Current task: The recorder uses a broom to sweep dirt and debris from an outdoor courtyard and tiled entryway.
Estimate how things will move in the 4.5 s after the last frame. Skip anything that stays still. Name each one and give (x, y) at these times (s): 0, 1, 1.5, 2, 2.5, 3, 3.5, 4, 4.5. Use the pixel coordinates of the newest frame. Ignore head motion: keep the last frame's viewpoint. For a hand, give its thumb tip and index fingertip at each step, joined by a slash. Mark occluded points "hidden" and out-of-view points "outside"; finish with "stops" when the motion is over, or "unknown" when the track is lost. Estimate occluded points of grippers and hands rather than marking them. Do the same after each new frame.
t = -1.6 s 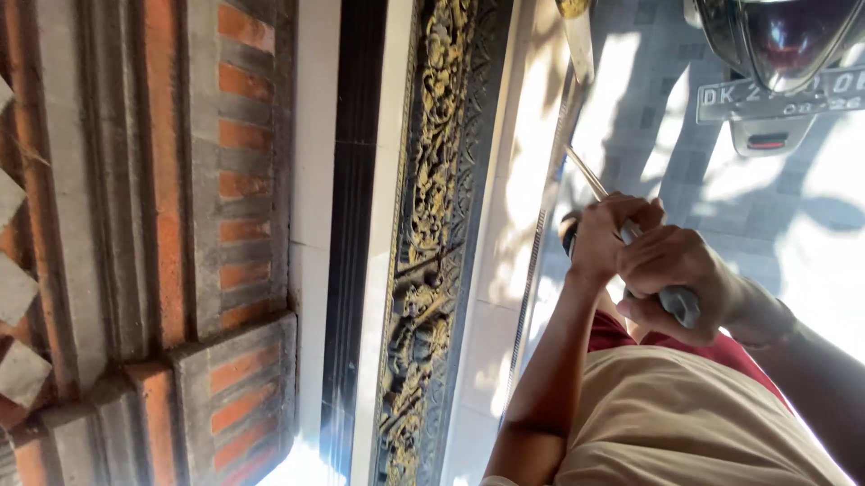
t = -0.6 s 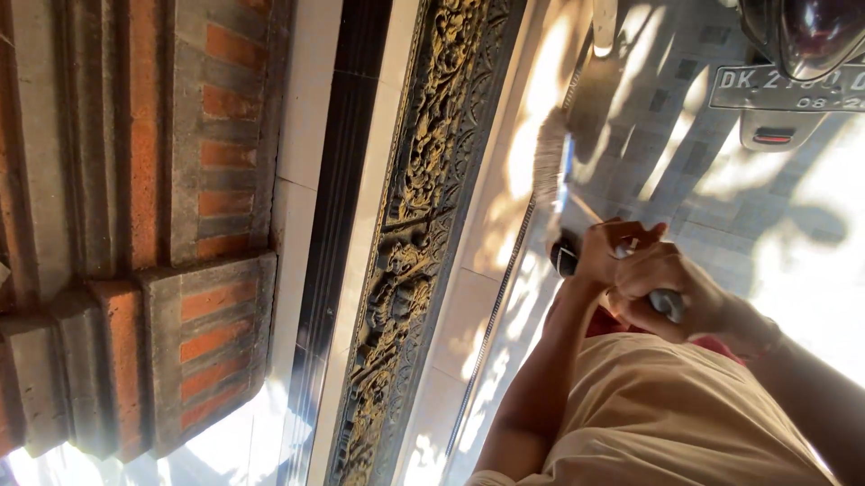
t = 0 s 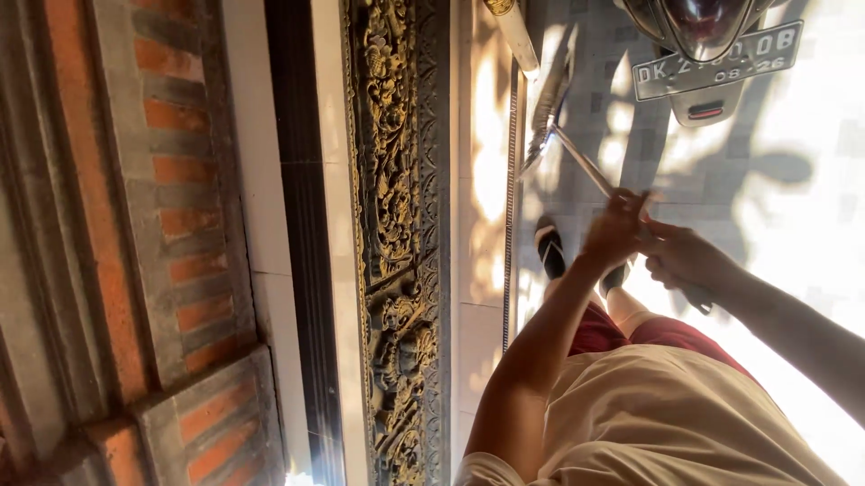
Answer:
broom with blue head and gray handle: (592, 173) (708, 246) (790, 187) outside outside outside outside outside outside
left hand: (654, 226)/(647, 198) (625, 200)/(621, 187) (805, 247)/(774, 233) outside outside outside outside outside outside
right hand: (638, 235)/(628, 233) (721, 317)/(714, 317) (785, 279)/(772, 269) outside outside outside outside outside outside

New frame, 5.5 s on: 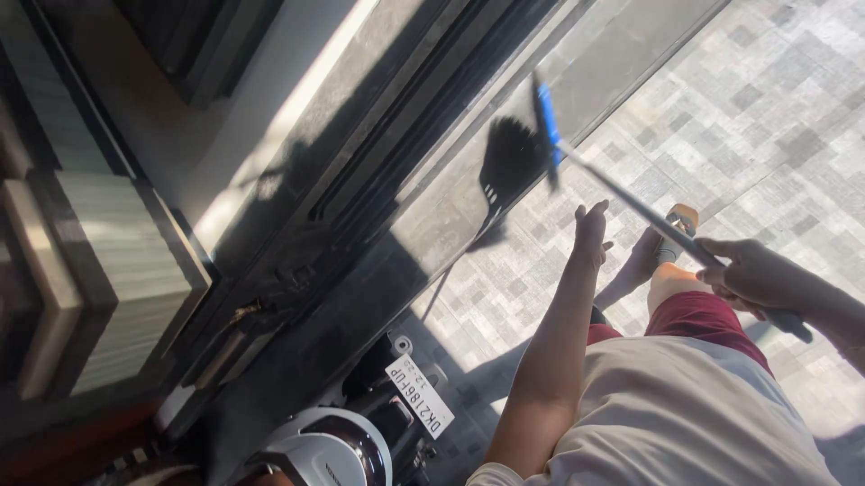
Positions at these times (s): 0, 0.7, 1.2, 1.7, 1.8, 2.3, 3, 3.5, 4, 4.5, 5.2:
broom with blue head and gray handle: (624, 198) outside outside outside outside outside outside outside outside hidden hidden
left hand: (605, 200)/(578, 204) (805, 70)/(746, 87) outside outside outside outside outside outside outside outside unknown
right hand: (695, 261)/(694, 244) outside outside outside outside outside outside outside outside unknown

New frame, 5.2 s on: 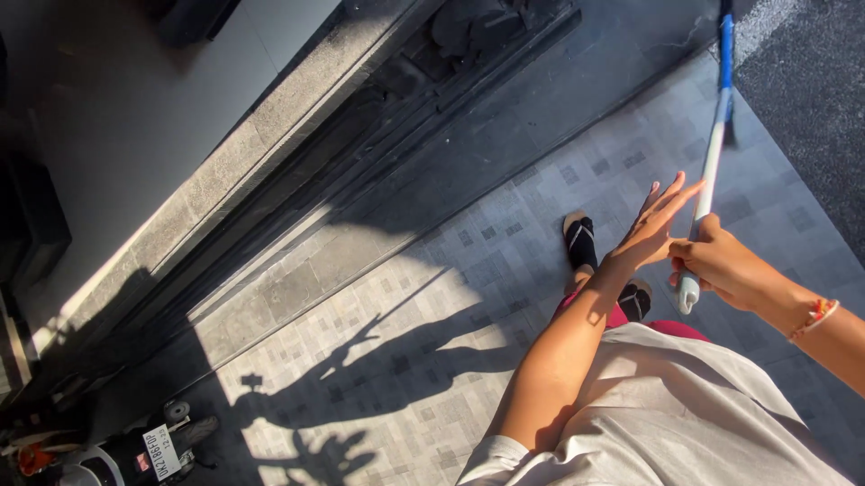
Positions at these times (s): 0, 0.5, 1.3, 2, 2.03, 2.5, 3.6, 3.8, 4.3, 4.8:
broom with blue head and gray handle: (714, 155) (453, 146) outside outside outside outside outside outside outside hidden
left hand: (697, 235)/(695, 173) (493, 139)/(484, 166) outside outside outside outside outside outside outside outside
right hand: (677, 246)/(693, 236) (518, 82)/(527, 145) outside outside outside outside outside outside unknown

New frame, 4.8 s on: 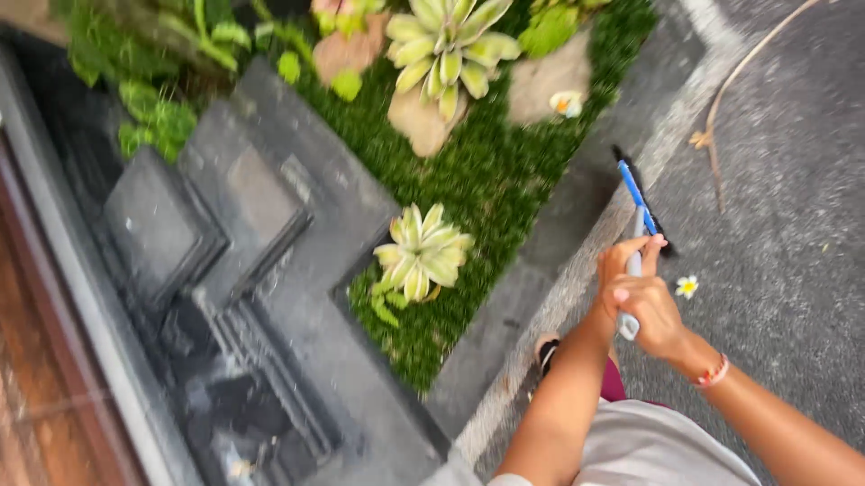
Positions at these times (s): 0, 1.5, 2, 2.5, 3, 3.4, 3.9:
broom with blue head and gray handle: (638, 232) outside outside hidden hidden hidden hidden
left hand: (659, 243)/(650, 245) outside outside unknown

